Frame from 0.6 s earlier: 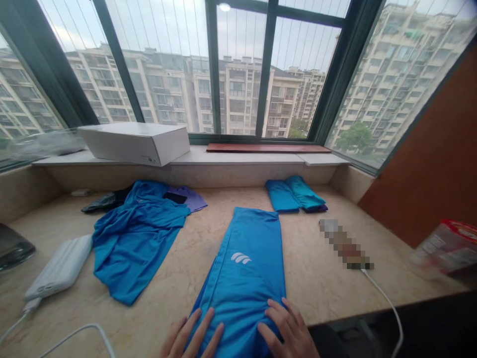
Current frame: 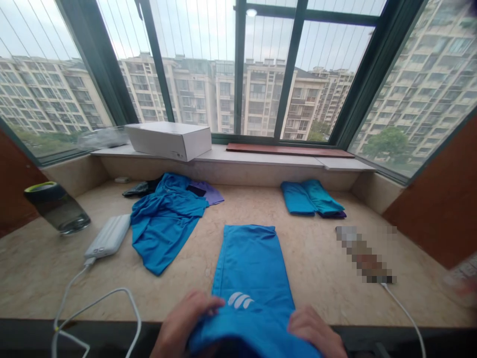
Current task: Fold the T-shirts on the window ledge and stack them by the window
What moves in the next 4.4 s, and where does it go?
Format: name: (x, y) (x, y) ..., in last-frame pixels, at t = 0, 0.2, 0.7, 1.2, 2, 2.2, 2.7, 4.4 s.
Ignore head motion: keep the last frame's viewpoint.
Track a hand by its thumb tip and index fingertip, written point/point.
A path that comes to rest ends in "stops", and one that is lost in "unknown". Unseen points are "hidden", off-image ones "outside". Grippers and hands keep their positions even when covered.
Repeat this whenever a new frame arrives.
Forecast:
royal blue T-shirt with white swoosh logo: (257, 279) (256, 291) (255, 269) (257, 287) (272, 261) (273, 260) (283, 256) (319, 187)

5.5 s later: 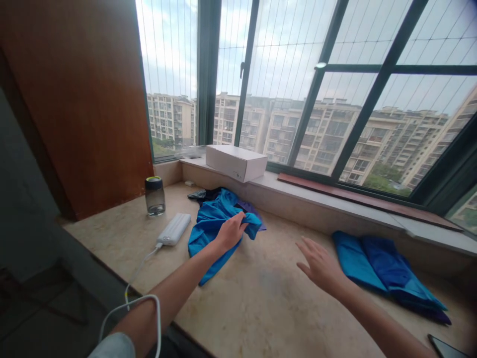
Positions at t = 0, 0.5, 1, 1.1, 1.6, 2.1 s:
bright blue marathon T-shirt: (218, 229) (247, 226) (282, 244) (283, 238) (295, 269) (300, 288)
left hand: (248, 223)/(248, 221) (230, 186)/(228, 199) (242, 152)/(233, 147) (238, 153)/(233, 154) (305, 253)/(304, 244) (359, 255)/(352, 219)
right hand: (300, 262)/(297, 242) (277, 239)/(275, 244) (359, 211)/(353, 208) (369, 213)/(370, 218) (392, 187)/(382, 202) (335, 218)/(318, 195)

